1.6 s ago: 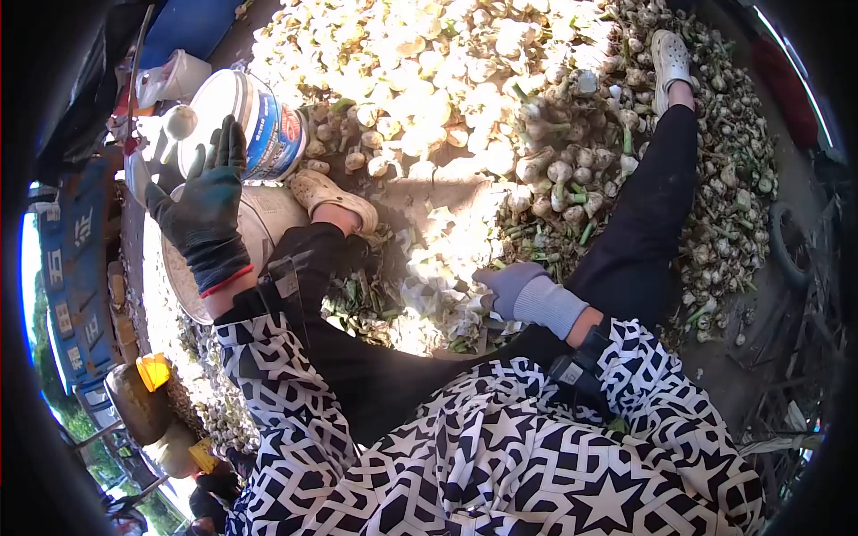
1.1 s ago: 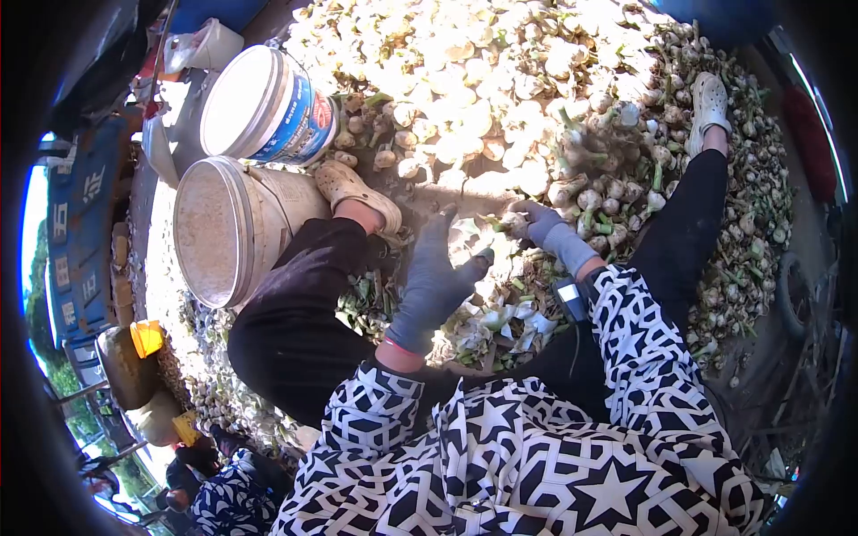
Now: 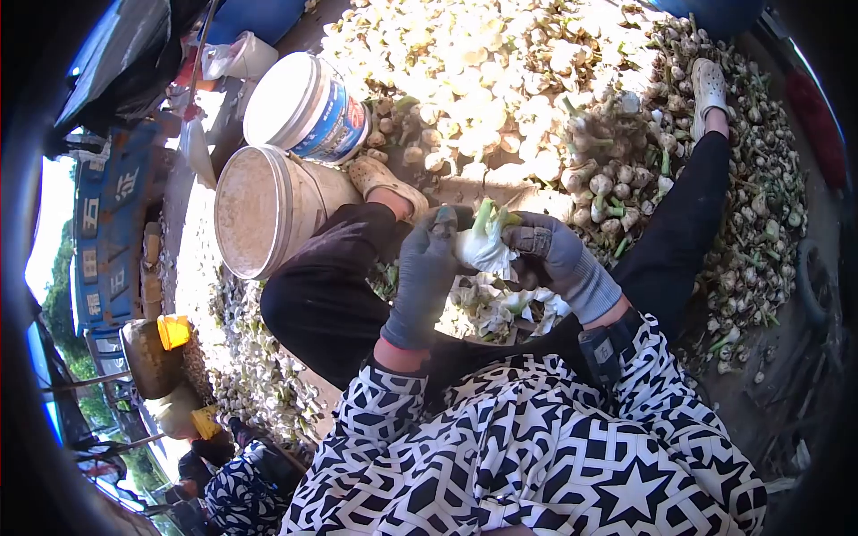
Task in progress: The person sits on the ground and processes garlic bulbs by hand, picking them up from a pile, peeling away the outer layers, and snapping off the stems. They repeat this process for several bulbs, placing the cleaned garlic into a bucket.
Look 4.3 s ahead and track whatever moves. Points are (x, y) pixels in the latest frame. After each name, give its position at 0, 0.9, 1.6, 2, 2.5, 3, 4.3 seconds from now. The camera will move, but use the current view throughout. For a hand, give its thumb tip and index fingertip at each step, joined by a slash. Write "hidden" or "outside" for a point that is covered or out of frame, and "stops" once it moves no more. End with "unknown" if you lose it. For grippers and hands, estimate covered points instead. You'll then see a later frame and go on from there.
garlic bulb: (480, 248) (464, 255) (467, 240) (461, 256) (425, 229) (285, 183) hidden
garlic bulb: hidden hidden hidden hidden hidden (594, 218) (531, 208)
left hand: (468, 231)/(474, 217) (490, 255)/(484, 224) (470, 240)/(465, 211) (461, 245)/(467, 223) (404, 211)/(434, 192) (336, 188)/(373, 171) (546, 234)/(530, 185)
right hand: (508, 233)/(493, 231) (474, 248)/(484, 250) (470, 261)/(498, 245) (484, 251)/(487, 264) (524, 302)/(521, 302) (583, 238)/(593, 229) (553, 199)/(550, 201)

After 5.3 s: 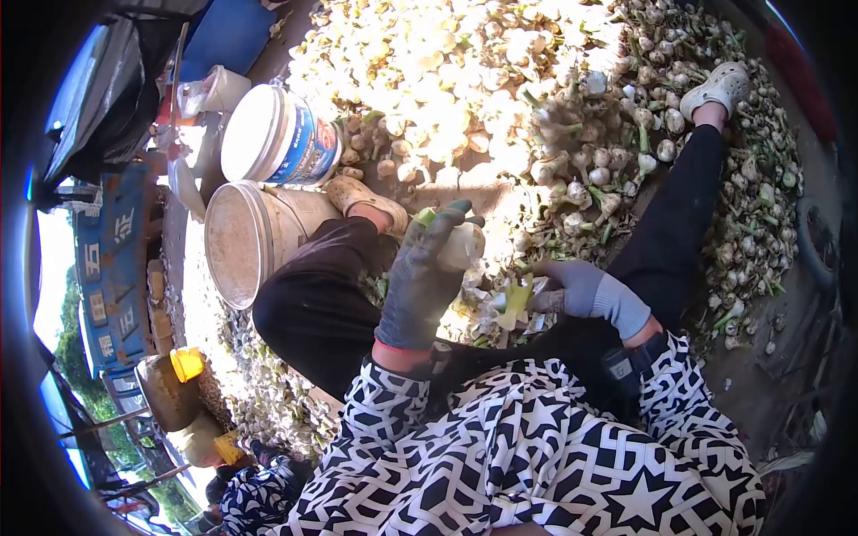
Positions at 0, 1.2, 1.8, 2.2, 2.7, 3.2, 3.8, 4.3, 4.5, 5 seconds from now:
garlic bulb: (460, 245) (391, 215) (427, 224) (446, 220) (288, 220) hidden hidden hidden hidden hidden
garlic bulb: hidden hidden hidden hidden hidden hidden (502, 249) (466, 222) (469, 231) (465, 240)
left hand: (473, 250)/(465, 211) (367, 215)/(376, 204) (400, 217)/(402, 209) (424, 221)/(418, 212) (266, 233)/(297, 205) (458, 230)/(453, 212) (469, 244)/(457, 225) (475, 244)/(453, 203) (479, 247)/(452, 199) (477, 269)/(458, 224)
right hand: (540, 283)/(544, 273) (467, 303)/(481, 291) (476, 209)/(478, 234) (453, 240)/(456, 241) (529, 267)/(519, 255) (530, 243)/(533, 235) (507, 269)/(502, 258) (491, 207)/(478, 206) (477, 217)/(480, 212) (495, 232)/(483, 230)

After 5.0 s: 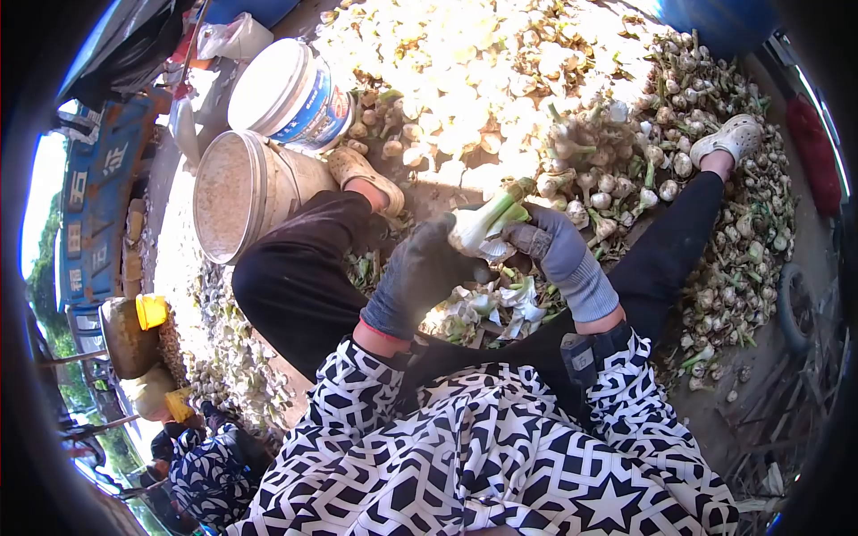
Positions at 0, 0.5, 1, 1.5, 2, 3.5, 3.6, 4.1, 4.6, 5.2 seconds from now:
garlic bulb: (475, 233) (478, 262) (446, 235) (449, 270) (396, 208) hidden hidden hidden hidden hidden
garlic bulb: hidden hidden hidden hidden hidden (508, 246) (502, 243) (499, 266) (471, 267) (476, 273)
left hand: (481, 264)/(468, 217) (481, 236)/(489, 239) (430, 204)/(451, 204) (457, 257)/(474, 241) (398, 183)/(415, 169) (526, 271)/(511, 215) (519, 265)/(498, 208) (486, 244)/(485, 229) (466, 230)/(496, 227) (491, 245)/(503, 239)
right hand: (508, 231)/(494, 227) (502, 242)/(484, 256) (563, 319)/(542, 322) (489, 234)/(481, 214) (499, 271)/(509, 260) (533, 241)/(529, 227) (528, 243)/(524, 228) (528, 271)/(500, 259) (540, 310)/(538, 297) (499, 263)/(495, 274)

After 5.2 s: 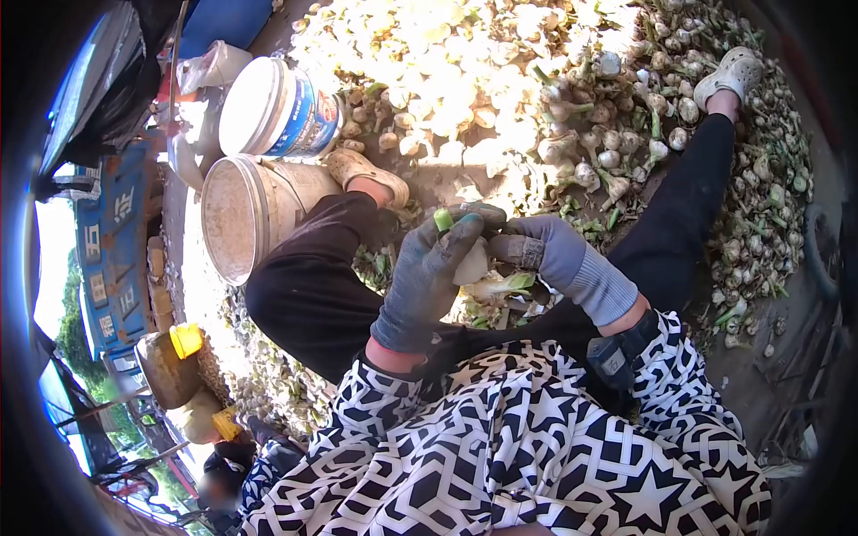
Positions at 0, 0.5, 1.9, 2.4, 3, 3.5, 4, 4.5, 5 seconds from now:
garlic bulb: (469, 261) (431, 259) hidden hidden hidden hidden hidden hidden hidden
garlic bulb: hidden hidden hidden hidden hidden hidden hidden (481, 133) (426, 140)
left hand: (477, 231)/(492, 221) (441, 234)/(457, 223) (495, 206)/(490, 176) (550, 314)/(543, 285) (667, 439)/(650, 312) (383, 138)/(385, 137) (449, 168)/(452, 158) (488, 153)/(468, 120) (426, 153)/(418, 130)
right hand: (494, 246)/(493, 258) (453, 266)/(462, 278) (478, 191)/(465, 157) (553, 271)/(499, 264) (814, 225)/(675, 107) (717, 106)/(616, 56) (605, 197)/(618, 172) (506, 128)/(498, 123) (442, 133)/(437, 138)

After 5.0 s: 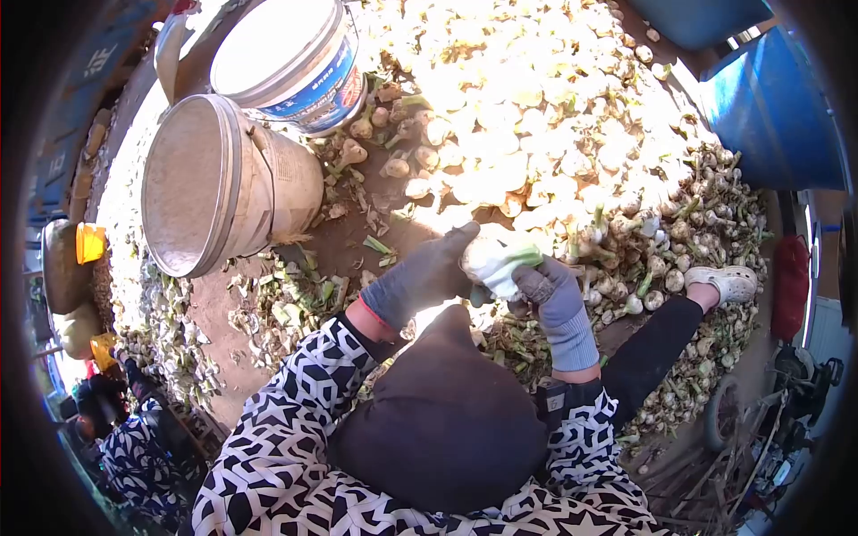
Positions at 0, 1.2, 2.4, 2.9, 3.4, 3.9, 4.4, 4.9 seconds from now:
garlic bulb: (489, 260) (235, 166) hidden hidden hidden hidden hidden hidden
garlic bulb: hidden hidden (453, 254) (459, 244) (472, 263) (462, 267) (426, 239) (180, 180)
left hand: (481, 272)/(480, 234) (208, 181)/(262, 138) (450, 275)/(443, 236) (468, 253)/(462, 238) (464, 280)/(471, 262) (467, 248)/(472, 241) (405, 191)/(455, 182) (175, 183)/(154, 166)
right hand: (517, 272)/(503, 266) (544, 359)/(556, 339) (491, 293)/(491, 298) (486, 273)/(488, 270) (493, 262)/(492, 266) (477, 257)/(464, 268) (565, 309)/(518, 280) (510, 304)/(525, 292)

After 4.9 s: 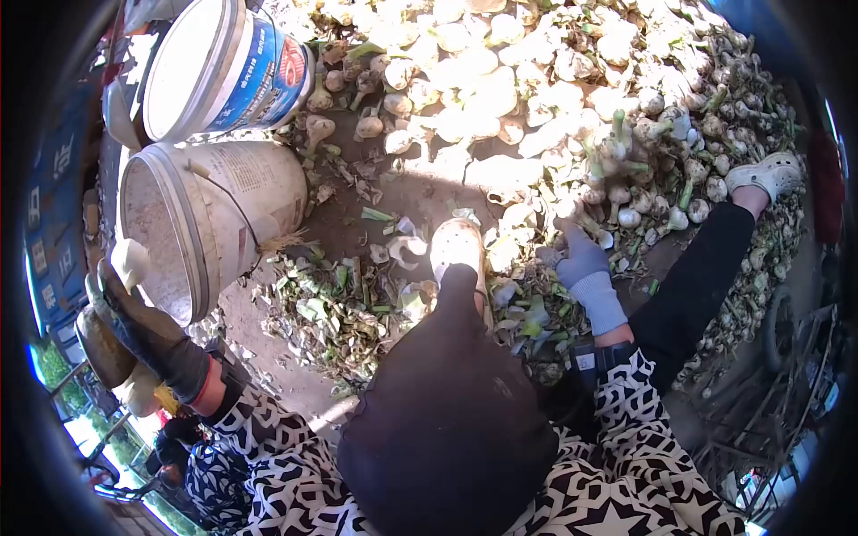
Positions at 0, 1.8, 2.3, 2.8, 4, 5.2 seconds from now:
garlic bulb: hidden (413, 231) (414, 221) (419, 219) (427, 222) (109, 266)
left hand: (123, 271)/(107, 260) (407, 230)/(430, 182) (431, 233)/(431, 176) (399, 225)/(409, 202) (426, 217)/(424, 185) (161, 270)/(195, 199)
right hand: (533, 251)/(549, 231) (572, 205)/(545, 198) (442, 230)/(450, 204) (467, 204)/(455, 200) (456, 221)/(454, 215) (536, 197)/(546, 187)

